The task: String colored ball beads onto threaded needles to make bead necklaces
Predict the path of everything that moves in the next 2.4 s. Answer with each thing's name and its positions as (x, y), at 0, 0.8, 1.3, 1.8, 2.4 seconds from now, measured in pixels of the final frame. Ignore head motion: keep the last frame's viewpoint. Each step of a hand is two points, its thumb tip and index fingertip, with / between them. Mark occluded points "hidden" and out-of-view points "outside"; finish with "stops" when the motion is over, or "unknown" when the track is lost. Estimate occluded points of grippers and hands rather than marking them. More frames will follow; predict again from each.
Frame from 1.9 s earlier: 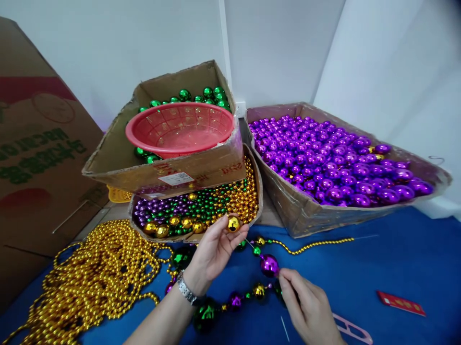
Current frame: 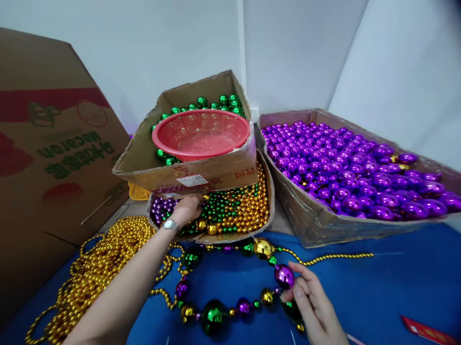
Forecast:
multicolored ball bead necklace: (243, 307) (245, 305) (251, 302) (304, 308) (249, 303)
medium gold bead: (263, 249) (259, 249) (279, 257) (333, 314) (342, 320)
small purple bead: hidden (241, 228) (272, 247) (332, 306) (357, 317)
long threading needle: (253, 239) (250, 238) (281, 257) (335, 291) (406, 260)
left hand: (207, 203)/(207, 199) (239, 226)/(243, 223) (272, 248)/(272, 241) (340, 278)/(340, 279) (316, 330)/(312, 307)
right hand: (298, 284)/(290, 266) (298, 285)/(290, 265) (315, 284)/(303, 261) (347, 309)/(326, 283) (394, 292)/(378, 287)

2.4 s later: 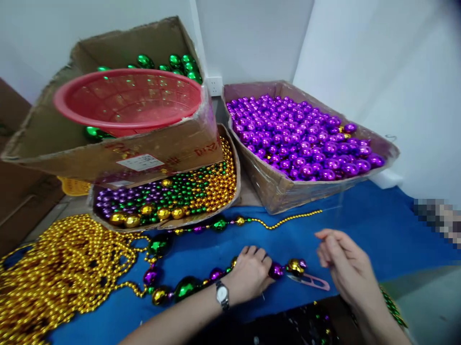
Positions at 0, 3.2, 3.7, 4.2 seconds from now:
multicolored ball bead necklace: (216, 276) hidden hidden (192, 256)
red plastic basket: (130, 101) hidden (140, 102) (140, 102)
large green bead: hidden hidden outside (193, 206)
long threading needle: (339, 213) hidden hidden (231, 230)

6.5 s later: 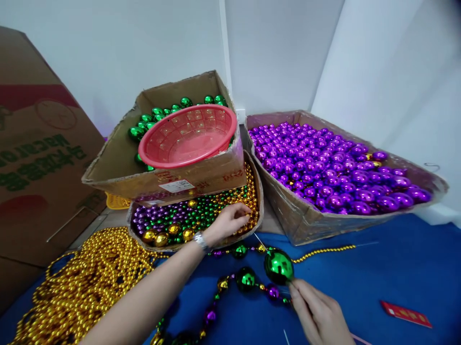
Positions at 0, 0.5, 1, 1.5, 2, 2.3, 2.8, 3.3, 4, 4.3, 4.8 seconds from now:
multicolored ball bead necklace: (223, 285) (223, 284) (225, 285) (225, 285) (244, 283) (254, 278) (254, 277) (241, 276) (242, 278) (245, 280) (225, 284)
large green bead: (279, 266) (274, 268) (279, 269) (280, 267) (282, 267) (295, 280) (291, 282) stops
small gold bead: hidden (248, 232) (252, 231) (253, 235) (273, 252) hidden hidden hidden hidden hidden hidden
medium purple bead: hidden hidden hidden hidden hidden hidden hidden (265, 213) (264, 229) (266, 236) (289, 259)
long threading needle: (261, 242) (258, 246) (261, 247) (262, 247) (281, 251) (297, 254) (309, 257) (284, 245) (278, 253) (279, 257) (273, 236)
left hand: (249, 219)/(252, 216) (247, 233)/(248, 228) (252, 232)/(253, 227) (258, 239)/(256, 233) (273, 253)/(278, 258) (304, 229)/(310, 239) (350, 205)/(360, 201) (262, 208)/(261, 202) (264, 226)/(260, 214) (270, 239)/(266, 226) (236, 209)/(238, 208)
right hand: (294, 294)/(287, 296) (291, 294)/(285, 300) (299, 294)/(289, 295) (301, 292)/(290, 285) (301, 279)/(289, 259) (302, 270)/(291, 263) (301, 273)/(288, 268) (302, 281)/(291, 269) (298, 284)/(286, 269) (295, 282)/(284, 269) (302, 281)/(292, 270)

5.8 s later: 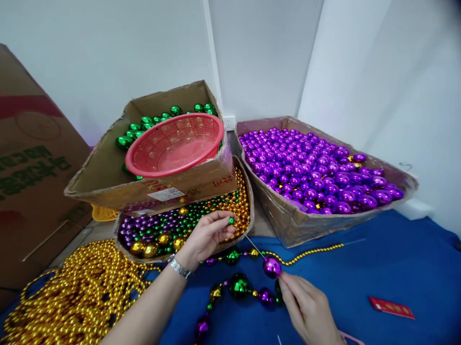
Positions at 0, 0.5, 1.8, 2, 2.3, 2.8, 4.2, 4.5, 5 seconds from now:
multicolored ball bead necklace: (216, 292) (216, 291) (220, 290) (219, 290) (223, 289) (248, 291) (267, 292) (267, 299) (268, 294)
large green bead: (279, 288) (279, 288) (285, 272) (290, 283) (298, 284) (285, 278) (285, 278) (290, 275) (293, 275)
medium purple bead: (272, 266) (270, 269) (275, 277) (273, 280) hidden hidden hidden hidden hidden
small green bead: (231, 220) (238, 231) hidden hidden hidden hidden hidden hidden hidden
long threading needle: (256, 248) (256, 251) hidden hidden hidden (459, 258) outside stops
left hand: (230, 220)/(233, 216) (236, 227)/(238, 228) (267, 270)/(271, 269) (274, 274)/(280, 276) (291, 274)/(295, 281) (294, 265)/(290, 273) (312, 228)/(304, 235) (333, 251)/(326, 260) (325, 251)/(322, 256)
right hand: (286, 287)/(276, 281) (285, 289)/(275, 281) (281, 285)/(272, 272) (290, 285)/(281, 266) (306, 268)/(299, 266) outside/(451, 252) unknown

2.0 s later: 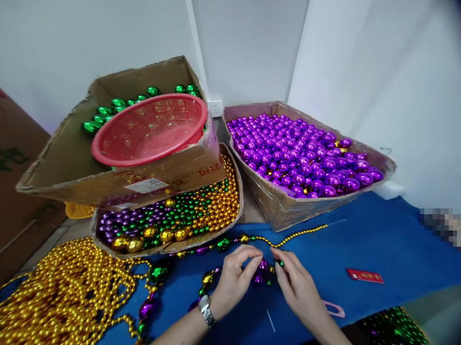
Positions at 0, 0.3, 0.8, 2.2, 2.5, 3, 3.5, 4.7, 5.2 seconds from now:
multicolored ball bead necklace: (208, 279) (212, 278) (238, 276) (255, 277) (255, 284) (255, 280) (287, 301) (273, 287) (264, 275)
medium gold bead: hidden (284, 285) (284, 285) (284, 285) (284, 285) (284, 285) (299, 286) hidden hidden
large green bead: (278, 265) (286, 266) (273, 262) (273, 262) (279, 258) (281, 259) (316, 270) hidden hidden
medium purple bead: (262, 265) hidden hidden hidden hidden hidden (318, 256) hidden hidden
long threading needle: hidden hidden (413, 232) (390, 253) stops
left hand: (263, 259)/(269, 260) (279, 257)/(283, 263) (282, 249)/(278, 256) (299, 212)/(292, 220) (319, 233)/(312, 242) (312, 234)/(309, 238) (331, 219)/(325, 227) (344, 265)/(333, 271) (311, 232)/(304, 241)
right hand: (278, 267)/(270, 251) (293, 251)/(287, 249) (433, 228)/(420, 227) unknown

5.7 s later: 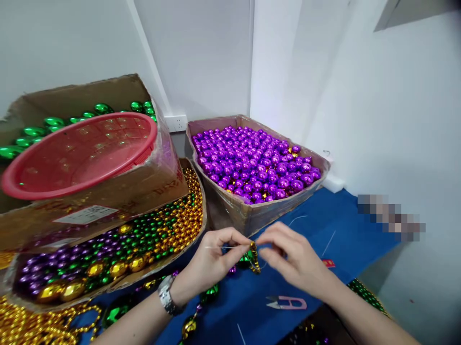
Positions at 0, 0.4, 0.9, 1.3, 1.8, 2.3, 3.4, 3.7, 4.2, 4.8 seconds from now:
multicolored ball bead necklace: (209, 292) (207, 296) (203, 297) (192, 308) (202, 287) (219, 278) (179, 315) (155, 337) (214, 311) (220, 305)
large green bead: (246, 257) (244, 261) (241, 266) (237, 271) (247, 270) (241, 272) (214, 243) (200, 228) (204, 261) (206, 285)
medium purple bead: hidden hidden hidden hidden (237, 253) (240, 257) (211, 222) (197, 206) (226, 226) (223, 230)
small green bead: hidden hidden hidden hidden hidden hidden hidden (189, 208) (215, 224) (233, 235)
left hand: (249, 247)/(251, 250) (244, 250)/(256, 251) (247, 250)/(247, 253) (241, 252)/(249, 252) (218, 255)/(218, 263) (224, 245)/(224, 252) unknown
right hand: (261, 251)/(254, 250) (245, 251)/(242, 261) (254, 261)/(249, 258) (242, 255)/(238, 265) (252, 256)/(253, 266) (272, 231)/(276, 247) unknown

